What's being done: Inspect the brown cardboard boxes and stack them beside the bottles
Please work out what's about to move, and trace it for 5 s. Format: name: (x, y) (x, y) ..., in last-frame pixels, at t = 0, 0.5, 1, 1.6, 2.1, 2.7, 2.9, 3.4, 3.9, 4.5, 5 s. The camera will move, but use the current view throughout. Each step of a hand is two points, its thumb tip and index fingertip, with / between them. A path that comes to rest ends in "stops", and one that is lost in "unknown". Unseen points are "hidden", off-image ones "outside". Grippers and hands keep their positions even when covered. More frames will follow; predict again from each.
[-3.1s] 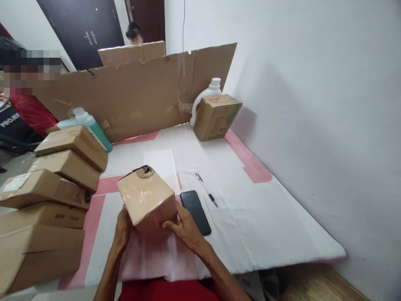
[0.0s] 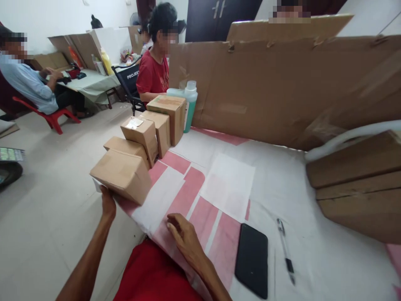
large cardboard box with burnt corner hole: (122, 176) (217, 187) (226, 177) (226, 185) (239, 211) (232, 237) (226, 233) (222, 219) (238, 233) (235, 234) (224, 224)
black and clear pen: (286, 250) (286, 250) (286, 250) (286, 250) (286, 250) (286, 250) (286, 250) (291, 237) (397, 285) (394, 283) outside
left hand: (102, 183)/(118, 179) (195, 232)/(194, 208) (225, 216)/(234, 196) (228, 198)/(232, 166) (245, 201)/(254, 171) (262, 209)/(269, 197) (258, 206)/(259, 191) (240, 211)/(235, 175) (251, 223)/(254, 187) (239, 222)/(239, 184) unknown
right hand: (168, 221)/(165, 216) (239, 205)/(231, 196) unknown

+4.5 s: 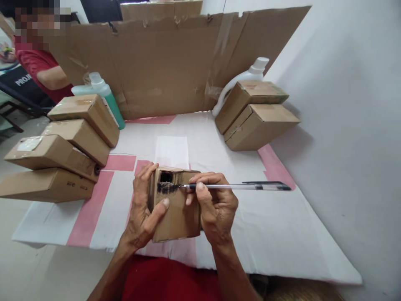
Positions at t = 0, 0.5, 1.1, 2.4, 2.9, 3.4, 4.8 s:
large cardboard box with burnt corner hole: (176, 205) (169, 203) (162, 201) hidden hidden (152, 199) (146, 180)
black and clear pen: (235, 186) (291, 173) (218, 181) (223, 187) stops
black smartphone: (204, 209) (204, 209) (204, 209) (169, 234) (171, 233) (209, 217) (207, 206)
right hand: (198, 181)/(196, 187) (236, 166)/(235, 170) (209, 196)/(217, 196) (183, 202)/(149, 222) (186, 202)/(150, 216) (232, 196)/(184, 198) (164, 197)/(162, 179)

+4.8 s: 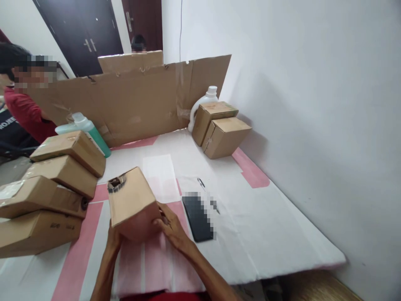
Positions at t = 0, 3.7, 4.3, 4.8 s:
large cardboard box with burnt corner hole: (133, 203) (237, 148) stops
flat cardboard box with round burnt hole: (39, 233) (139, 188) (132, 189) (127, 188)
left hand: (122, 204)/(123, 199) (156, 233)/(153, 211) (122, 202)/(106, 180) (112, 192)/(104, 177)
right hand: (153, 216)/(151, 199) (153, 190)/(148, 198) (149, 211)/(154, 181) (145, 184)/(147, 165)

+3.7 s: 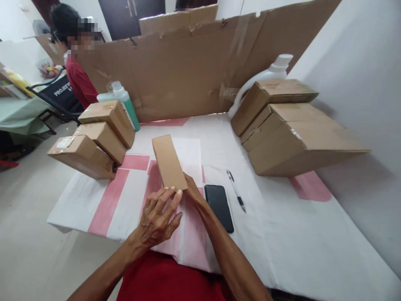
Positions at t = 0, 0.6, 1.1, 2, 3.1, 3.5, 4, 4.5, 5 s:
flat cardboard box with round burnt hole: (169, 164) (163, 162) (157, 161) (190, 212) (193, 216) (193, 218) (194, 213) (186, 215) (185, 216)
black and clear pen: (236, 191) (236, 191) (236, 191) (236, 191) (236, 191) (236, 191) (240, 188) (205, 186) (202, 184)
left hand: (177, 209)/(178, 189) (150, 173)/(137, 150) (141, 162)/(134, 147) (174, 188)/(169, 177) (182, 184)/(179, 178) (181, 185)/(178, 176) (182, 204)/(173, 177) stops
right hand: (178, 170)/(171, 177) (172, 189)/(182, 161) (172, 162)/(177, 144) (191, 189)/(205, 176) (188, 182)/(189, 183) (196, 183)/(198, 175) (240, 196)/(246, 204) (185, 185)/(185, 186) (187, 191)/(188, 194)

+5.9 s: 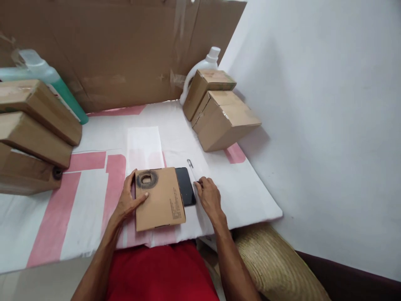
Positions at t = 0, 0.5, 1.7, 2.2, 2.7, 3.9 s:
flat cardboard box with round burnt hole: (159, 199) (159, 200) hidden hidden (168, 181) (161, 197)
black smartphone: (185, 186) (185, 185) (146, 197) (150, 193) (151, 193) (185, 188)
right hand: (197, 182)/(197, 184) (181, 190)/(188, 190) (154, 184)/(132, 195) (158, 181)/(139, 188) (161, 180)/(142, 190) (183, 202)/(181, 191)

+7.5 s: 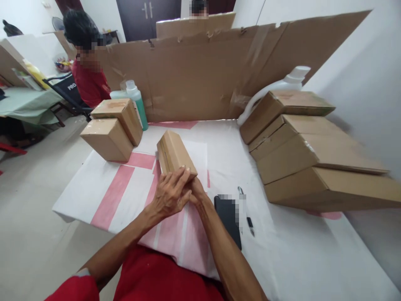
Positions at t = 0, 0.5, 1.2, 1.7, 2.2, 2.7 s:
long narrow cardboard box: (175, 157) (186, 158) (182, 171) (184, 178) (194, 206) (192, 241)
left hand: (190, 191)/(193, 170) (171, 139)/(166, 131) (152, 164)/(152, 156) (159, 182)/(154, 173) (175, 225)/(166, 222) (183, 186)/(182, 179)
right hand: (192, 164)/(177, 168) (208, 174)/(194, 178) (208, 183)/(209, 175) (232, 179)/(216, 176) unknown

